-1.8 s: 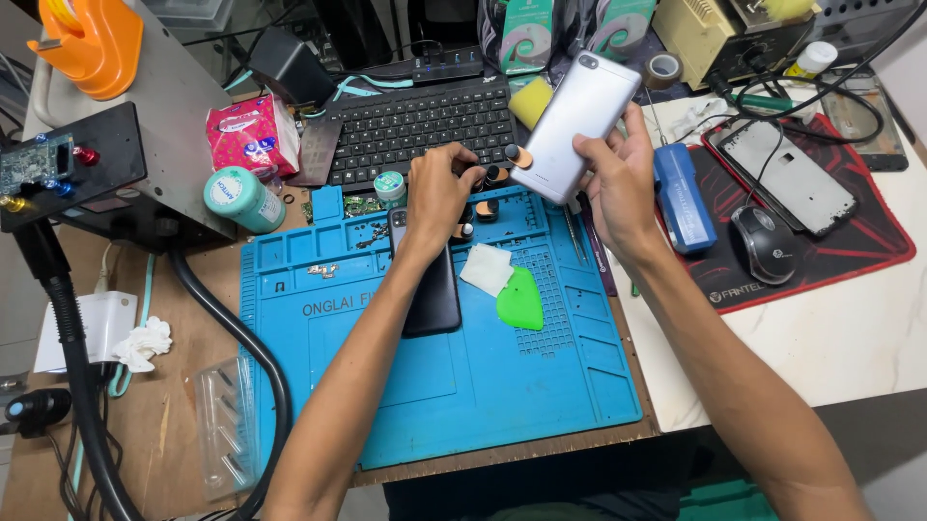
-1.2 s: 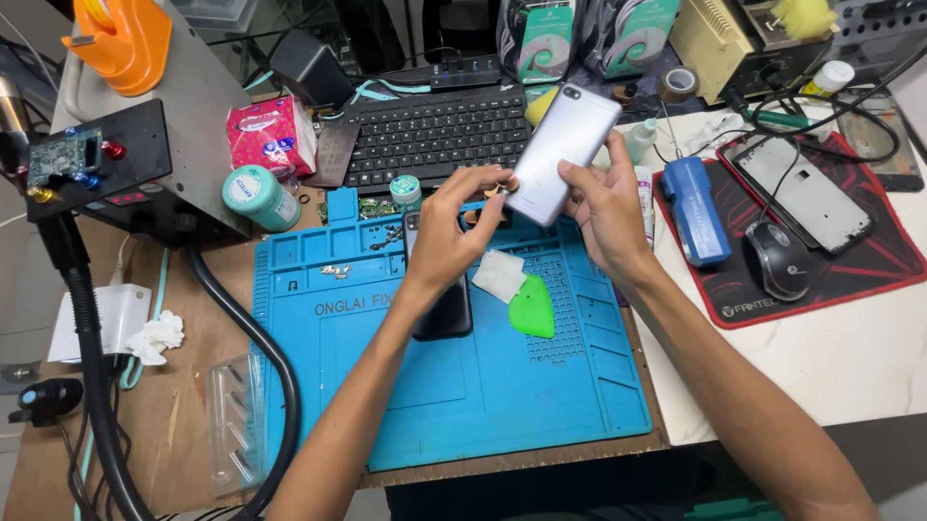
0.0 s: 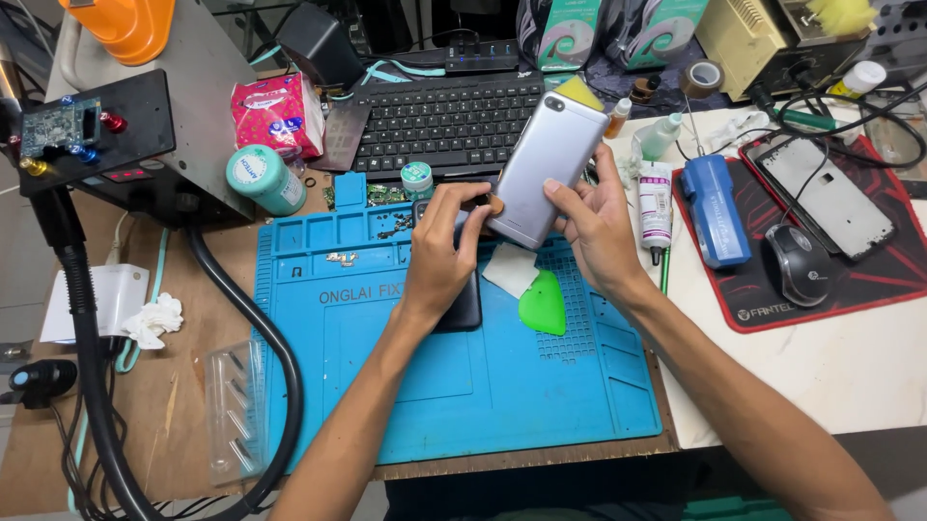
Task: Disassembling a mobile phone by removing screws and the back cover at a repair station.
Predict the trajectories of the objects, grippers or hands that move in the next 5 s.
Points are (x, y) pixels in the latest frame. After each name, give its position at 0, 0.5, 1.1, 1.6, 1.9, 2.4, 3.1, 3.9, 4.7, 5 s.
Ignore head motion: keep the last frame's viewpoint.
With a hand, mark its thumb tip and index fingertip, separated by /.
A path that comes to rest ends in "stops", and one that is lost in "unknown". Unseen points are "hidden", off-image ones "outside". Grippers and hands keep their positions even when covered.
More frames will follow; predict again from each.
silver smartphone: (546, 169) (553, 174) (583, 172) (617, 195) (632, 198) (608, 219) stops
dark blue smartphone: (455, 278) (455, 278) (455, 278) (455, 278) (455, 278) (455, 278) (455, 278) (439, 267) (492, 223) (482, 234)
orange and black screw clamp: (490, 205) (494, 221) (515, 218) (495, 200) (508, 207) (510, 210) (414, 171) (422, 183) (433, 181) (426, 184)
left hand: (489, 206)/(487, 192) (513, 222)/(492, 207) (507, 229)/(517, 218) (491, 213)/(490, 201) (504, 219)/(502, 207) (508, 219)/(510, 205) (401, 168)/(405, 162) (408, 179)/(409, 172) (424, 179)/(423, 166) (438, 181)/(423, 174)
right hand: (548, 181)/(571, 137) (556, 180)/(572, 137) (597, 139)/(589, 127) (630, 153)/(638, 145) (645, 160)/(657, 152) (616, 184)/(636, 175) (534, 203)/(531, 190) (450, 274)/(465, 254) (492, 221)/(495, 184) (484, 233)/(485, 193)

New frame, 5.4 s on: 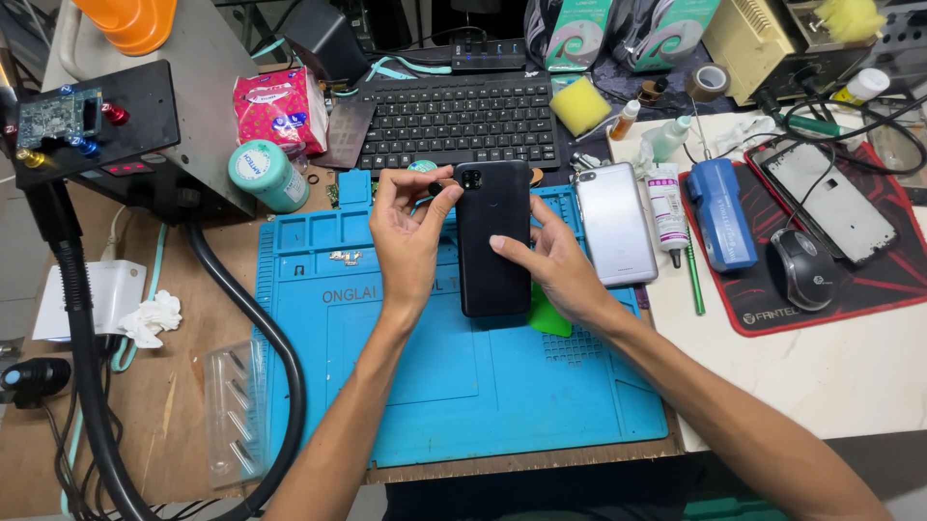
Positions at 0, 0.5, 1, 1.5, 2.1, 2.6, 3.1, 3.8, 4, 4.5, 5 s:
dark blue smartphone: (494, 239) (495, 242) (497, 235) (502, 231) (498, 235) (498, 237) (497, 240) (499, 239) (510, 227) (502, 204) (400, 159)
orange and black screw clamp: (442, 187) (450, 193) (454, 183) (459, 188) (464, 191) (463, 192) (465, 194) (464, 196) (473, 180) (466, 161) (340, 139)
left hand: (458, 186)/(434, 182) (471, 193)/(437, 188) (453, 188)/(446, 175) (466, 191)/(445, 187) (469, 193)/(458, 183) (466, 193)/(457, 181) (467, 194)/(471, 179) (459, 192)/(464, 183) (478, 197)/(458, 155) (525, 249)/(511, 202) (440, 189)/(411, 151)
right hand: (490, 238)/(492, 199) (490, 238)/(492, 204) (494, 234)/(496, 198) (497, 229)/(501, 194) (495, 233)/(497, 195) (494, 236)/(494, 195) (492, 235)/(490, 199) (495, 235)/(491, 197) (506, 221)/(504, 188) (546, 182)/(532, 173) (526, 217)/(523, 194)

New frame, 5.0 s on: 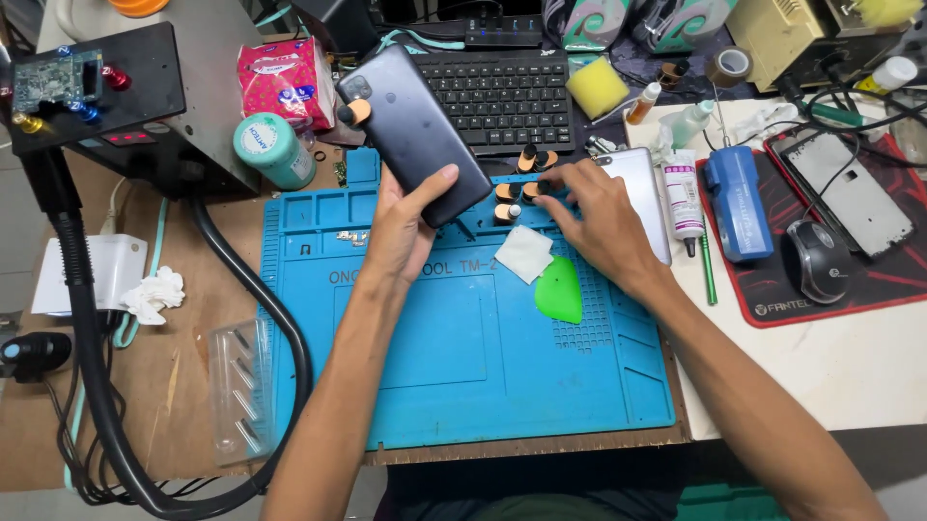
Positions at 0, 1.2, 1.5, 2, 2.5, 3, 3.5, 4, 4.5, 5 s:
dark blue smartphone: (414, 136) (461, 150) (468, 147) (463, 137) (457, 114) (476, 148) (468, 154) (405, 132) (405, 142) (483, 171)
orange and black screw clamp: (353, 111) (419, 126) (428, 132) (425, 120) (419, 102) (445, 155) (434, 155) (358, 116) (353, 108) (454, 126)
orange and black screw clamp: (536, 190) (523, 193) (526, 188) (526, 182) (515, 174) (516, 195) (516, 200) (478, 178) (467, 193) (516, 238)
orange and black screw clamp: (507, 191) (507, 191) (507, 191) (507, 191) (507, 191) (507, 191) (507, 191) (507, 191) (508, 191) (529, 178)
left hand: (457, 168)/(426, 128) (501, 187)/(477, 151) (506, 186)/(485, 152) (502, 177)/(483, 141) (493, 155)/(476, 124) (503, 184)/(490, 166) (504, 188)/(493, 167) (451, 157)/(429, 140) (441, 145)/(425, 128) (511, 187)/(503, 163)
right hand: (541, 200)/(539, 176) (531, 204)/(530, 184) (539, 199)/(532, 187) (530, 190)/(533, 173) (517, 177)/(522, 164) (523, 193)/(537, 206) (525, 190)/(534, 217) (536, 184)/(533, 186) (523, 193)/(520, 174) (531, 183)/(531, 162)

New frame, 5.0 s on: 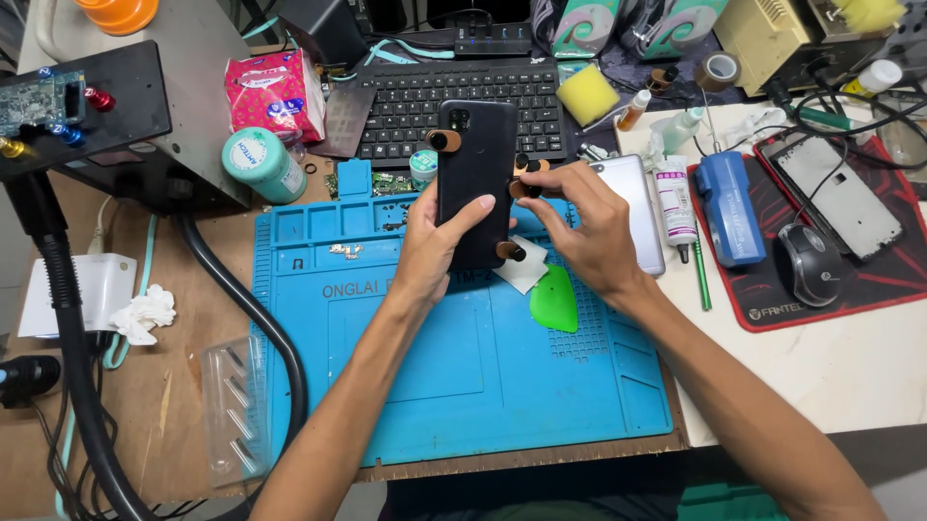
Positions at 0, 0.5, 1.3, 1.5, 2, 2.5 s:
dark blue smartphone: (475, 184) (487, 181) (495, 183) (512, 191) (432, 165) (462, 204)
orange and black screw clamp: (445, 140) (460, 152) (474, 172) (501, 187) (394, 130) (420, 164)
orange and black screw clamp: (510, 250) (520, 250) (511, 240) (504, 235) (485, 223) (510, 263)
orange and black screw clamp: (521, 190) (525, 192) (513, 190) (520, 200) (474, 164) (500, 200)
left hand: (503, 200)/(495, 176) (508, 201)/(502, 174) (500, 209)/(495, 190) (507, 213)/(511, 195) (459, 178)/(444, 150) (486, 188)/(482, 171)
right hand: (523, 194)/(523, 174) (522, 196)/(539, 189) (527, 198)/(532, 209) (528, 200)/(530, 220) (529, 200)/(523, 185) (546, 175)/(538, 159)

